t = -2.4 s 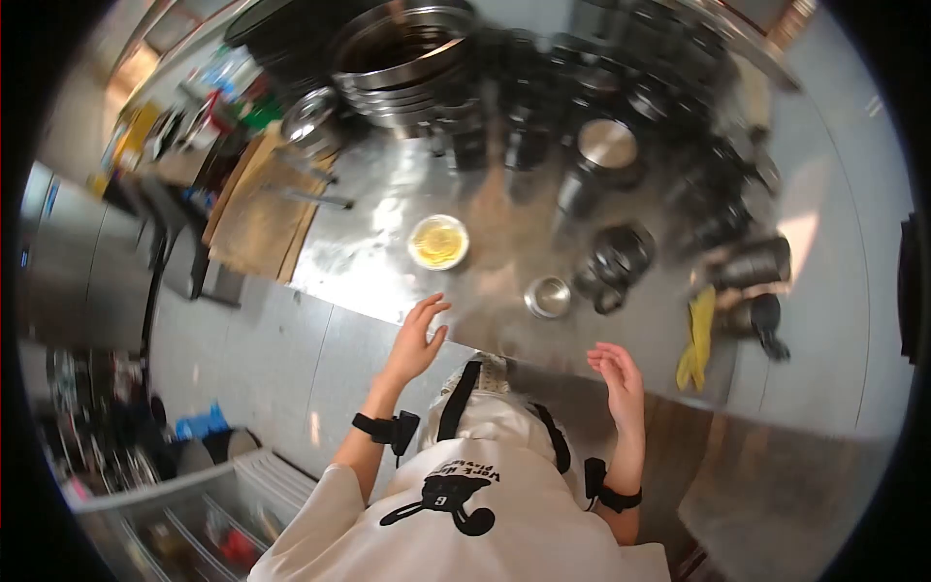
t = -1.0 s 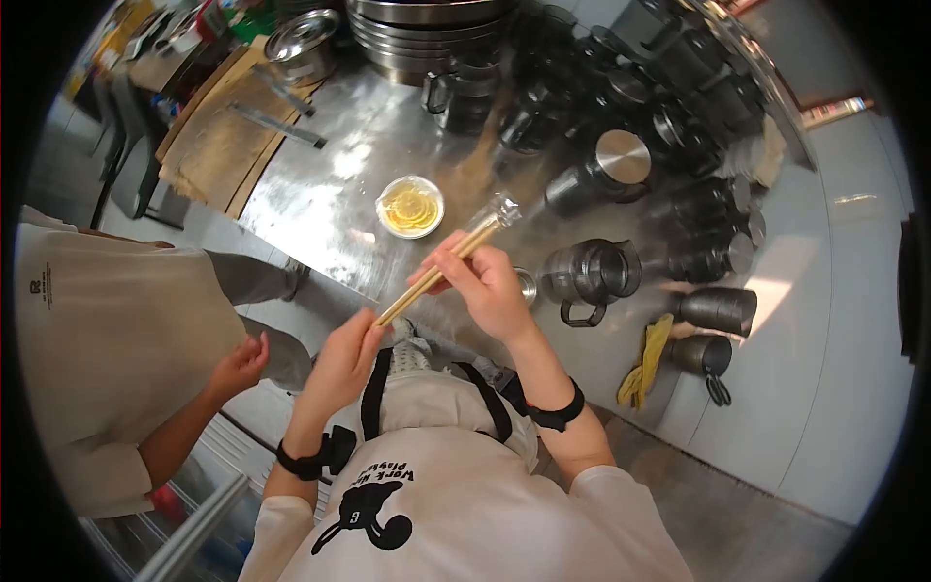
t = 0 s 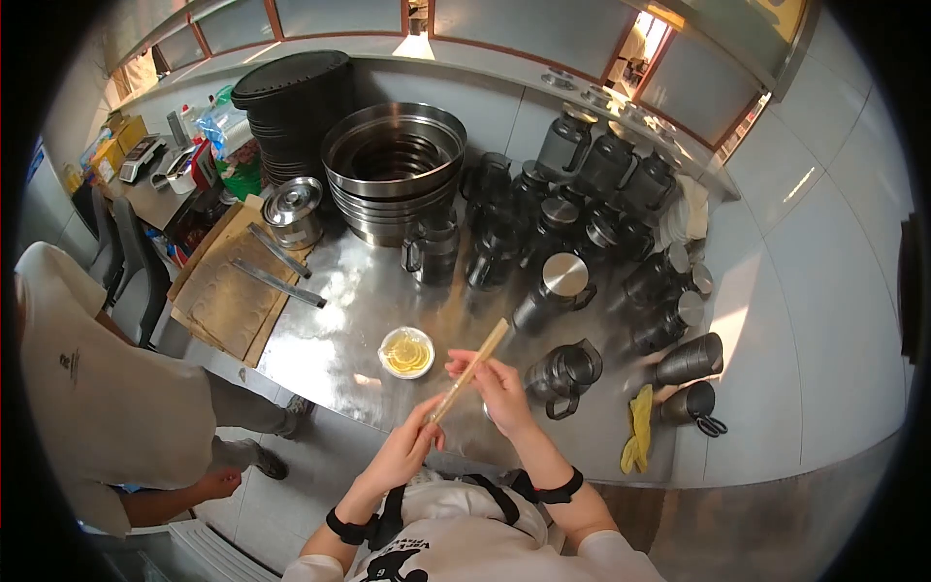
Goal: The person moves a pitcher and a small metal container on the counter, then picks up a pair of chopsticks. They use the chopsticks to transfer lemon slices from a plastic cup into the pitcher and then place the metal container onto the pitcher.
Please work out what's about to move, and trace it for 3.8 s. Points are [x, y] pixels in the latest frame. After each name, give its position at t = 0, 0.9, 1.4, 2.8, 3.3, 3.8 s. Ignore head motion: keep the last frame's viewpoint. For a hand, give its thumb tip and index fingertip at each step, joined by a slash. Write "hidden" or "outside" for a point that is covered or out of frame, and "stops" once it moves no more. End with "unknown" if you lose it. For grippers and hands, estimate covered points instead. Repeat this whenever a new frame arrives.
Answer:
pair of wooden chopsticks: [468, 374] [453, 357] [482, 383] [440, 370] [430, 369] [438, 364]
left hand: [434, 429]/[442, 397] [399, 435]/[414, 431] [410, 427]/[409, 467] [352, 454]/[363, 490] [359, 460]/[368, 495] [360, 461]/[368, 499]
right hand: [477, 363]/[454, 363] [458, 326]/[448, 322] [474, 388]/[476, 389] [417, 365]/[428, 363] [406, 366]/[419, 362] [414, 358]/[419, 359]

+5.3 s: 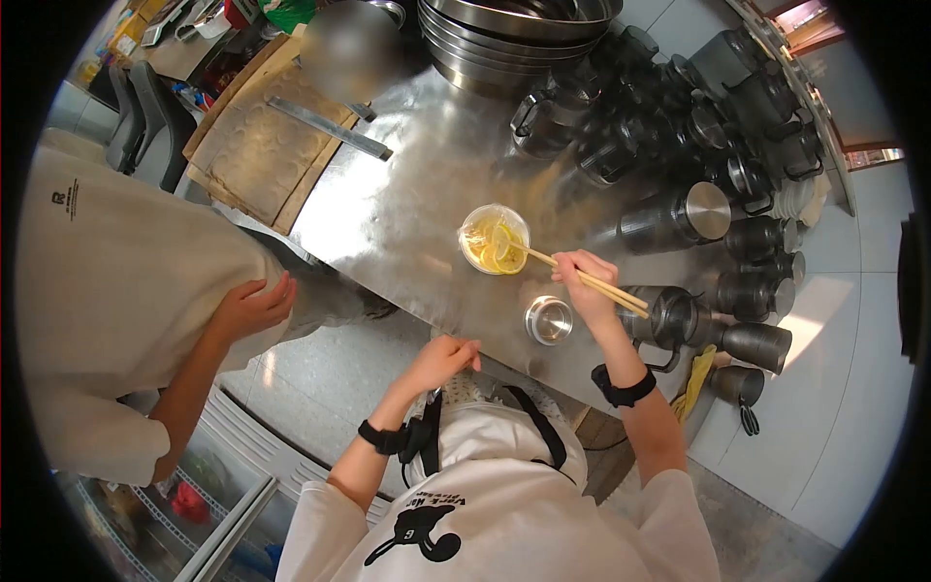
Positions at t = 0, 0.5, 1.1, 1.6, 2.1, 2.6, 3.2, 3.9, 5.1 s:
pair of wooden chopsticks: [582, 278] [755, 369] [746, 366] [601, 297] [549, 285] [570, 266] [569, 280] [555, 281] [589, 276]
lemon slice: [500, 240] [707, 293] [680, 323] stops
left hand: [478, 342]/[471, 369] [454, 334]/[451, 363] [457, 352]/[454, 381] [430, 351]/[434, 380] [405, 355]/[412, 383] [413, 354]/[416, 381] [411, 340]/[413, 369] [416, 354]/[418, 382] [413, 345]/[413, 375]
right hand: [559, 257]/[557, 261] [764, 354]/[751, 351] [755, 349]/[740, 356] [576, 280]/[582, 281] [528, 282]/[541, 276] [552, 251]/[558, 258] [549, 268]/[550, 270] [533, 274]/[541, 270] [580, 256]/[575, 269]

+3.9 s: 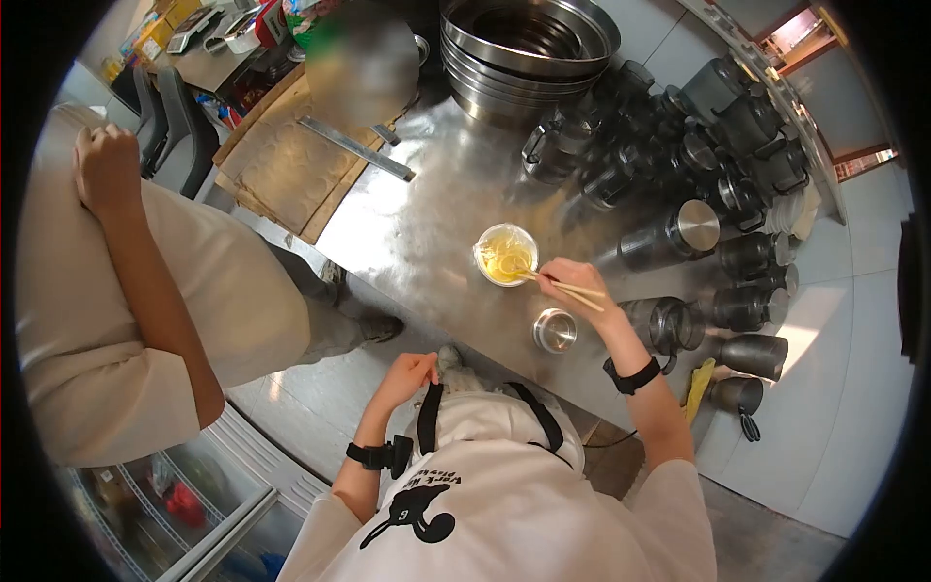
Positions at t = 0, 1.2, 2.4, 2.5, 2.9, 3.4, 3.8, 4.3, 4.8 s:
pair of wooden chopsticks: [561, 287] [591, 283] [736, 359] [742, 362] [746, 394] [728, 393] [715, 379] stops
lemon slice: [512, 265] [510, 256] [673, 328] stops
left hand: [434, 355]/[434, 382] [432, 345]/[430, 373] [496, 351]/[486, 378] [495, 349]/[485, 376] [491, 339]/[482, 366] [472, 327]/[465, 356] [452, 327]/[444, 356] stops
right hand: [542, 280]/[549, 277] [583, 264]/[578, 277] [733, 337]/[730, 349] [740, 338]/[736, 350] [763, 380]/[738, 375] [746, 381]/[722, 368] [736, 368]/[709, 355] [734, 368]/[714, 354] [729, 364]/[711, 351]

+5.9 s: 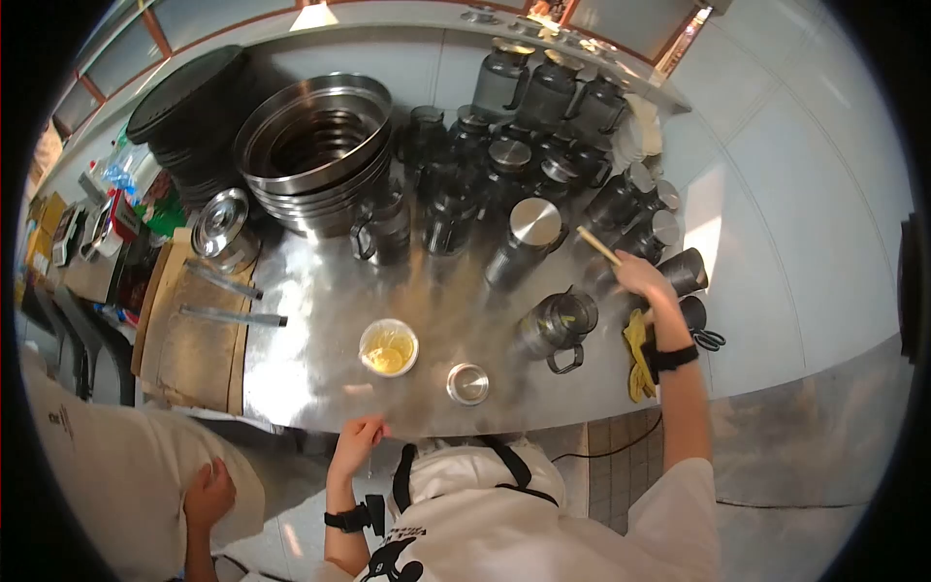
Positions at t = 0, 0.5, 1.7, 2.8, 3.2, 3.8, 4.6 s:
pair of wooden chopsticks: [611, 258] [512, 386] [569, 354] [621, 304] [640, 321] [639, 318] [611, 289]
round steel pitcher lid: [467, 384] [467, 384] [452, 394] [401, 466] [483, 370] [567, 309] [564, 305]
left hand: [376, 415]/[386, 435] [408, 432]/[415, 419] [408, 396]/[449, 411] [358, 482]/[391, 448] [517, 375]/[480, 331] [608, 327]/[597, 277] [607, 317]/[588, 273]
right hand: [617, 268]/[618, 257] [500, 400]/[509, 366] [544, 368]/[537, 351] [610, 307]/[613, 319] [624, 322]/[619, 325] [630, 318]/[622, 324] [605, 298]/[588, 291]

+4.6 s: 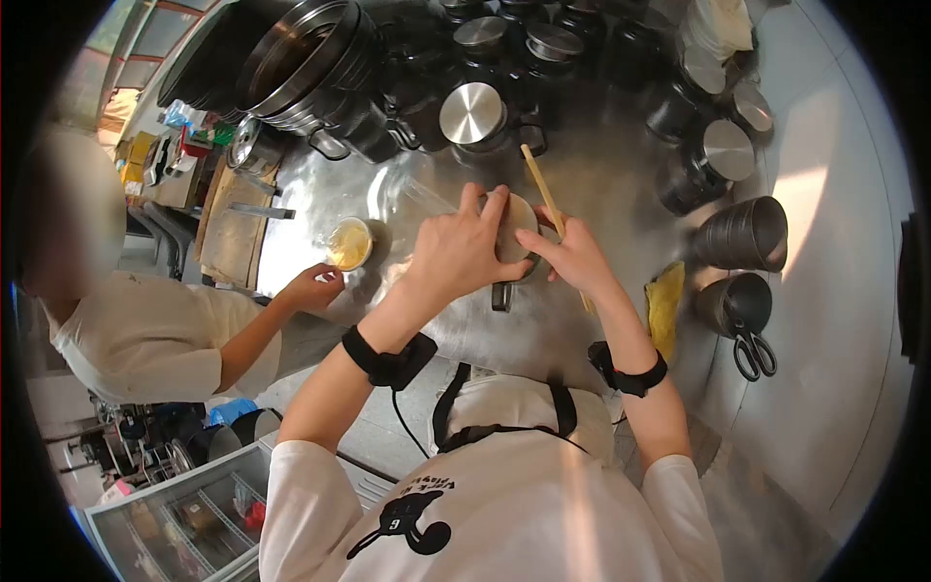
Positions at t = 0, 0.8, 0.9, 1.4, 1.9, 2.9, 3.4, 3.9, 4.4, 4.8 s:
pair of wooden chopsticks: [556, 221] [574, 244] [521, 294] [527, 294] [642, 273] [653, 239] [657, 219] [657, 184] [660, 181] [548, 259]
clear plastic chopstick wrapper: hidden hidden hidden hidden hidden [410, 335] [416, 331] [397, 311] [392, 298] [440, 322]
smoky gray pitcher with handle: [512, 250] [508, 260] [512, 253] [523, 241] [566, 260] [583, 225] [595, 190] [599, 156] stops
round steel pitcher lid: [508, 228] [508, 250] [509, 245] [508, 243] [560, 256] [584, 208] [599, 167] [603, 126] stops
left hand: [525, 262]/[501, 190] [520, 282]/[506, 206] [523, 282]/[503, 206] [514, 286]/[502, 205] [439, 320]/[440, 293] [389, 342]/[391, 346] [388, 343]/[390, 345] [389, 343]/[385, 344] [390, 340]/[386, 340] [407, 343]/[407, 338]
right hand: [520, 232]/[527, 216] [532, 262]/[555, 232] [502, 316]/[523, 298] [502, 316]/[514, 303] [615, 277]/[613, 277] [639, 222]/[637, 232] [652, 187]/[651, 193] [652, 150]/[652, 160] [653, 147]/[649, 149] [529, 280]/[533, 258]

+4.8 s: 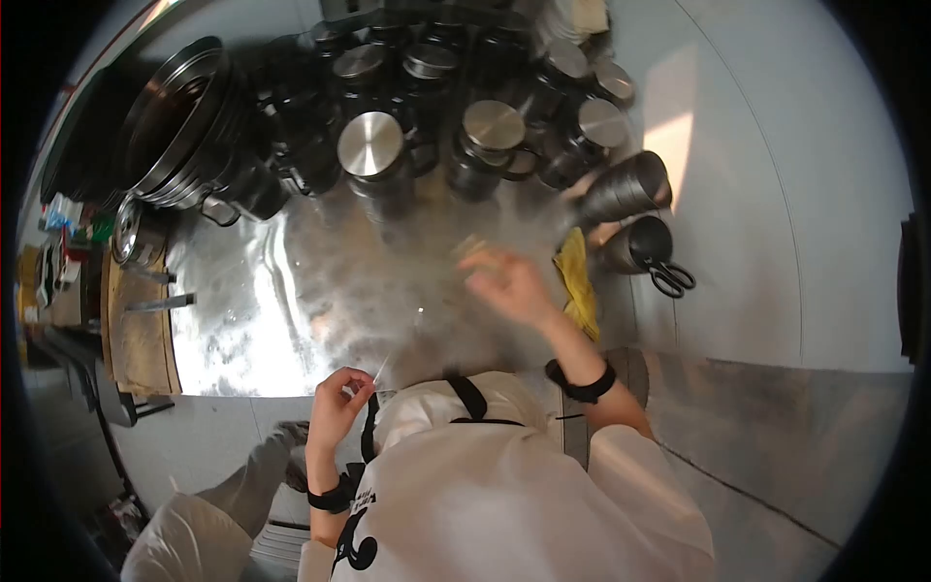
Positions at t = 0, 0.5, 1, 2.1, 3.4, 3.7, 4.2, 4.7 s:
pair of wooden chopsticks: [483, 259] [451, 366] [420, 379] hidden [544, 335] [568, 261] [534, 191] [592, 247]
clear plastic chopstick wrapper: [393, 354] [391, 396] [398, 435] hidden [358, 431] [364, 433] hidden hidden
smoky gray pitcher with handle: [484, 153] [484, 153] [484, 153] [484, 153] [484, 153] [484, 153] [486, 160] [514, 211]
round steel pitcher lid: [493, 125] [493, 125] [493, 125] [493, 125] [493, 125] [493, 125] [497, 137] [541, 187]
left hand: [370, 386]/[368, 382] [381, 411]/[370, 399] [393, 461]/[392, 462] [441, 365]/[433, 353] [370, 448]/[370, 442] [360, 445]/[363, 438] [367, 420]/[388, 432] [431, 357]/[408, 310]
right hand: [472, 283]/[468, 263] [463, 367]/[456, 359] [424, 383]/[422, 376] [534, 278]/[530, 295] [515, 327]/[513, 348] [550, 252]/[537, 259] [517, 169]/[523, 195] [573, 227]/[583, 256]

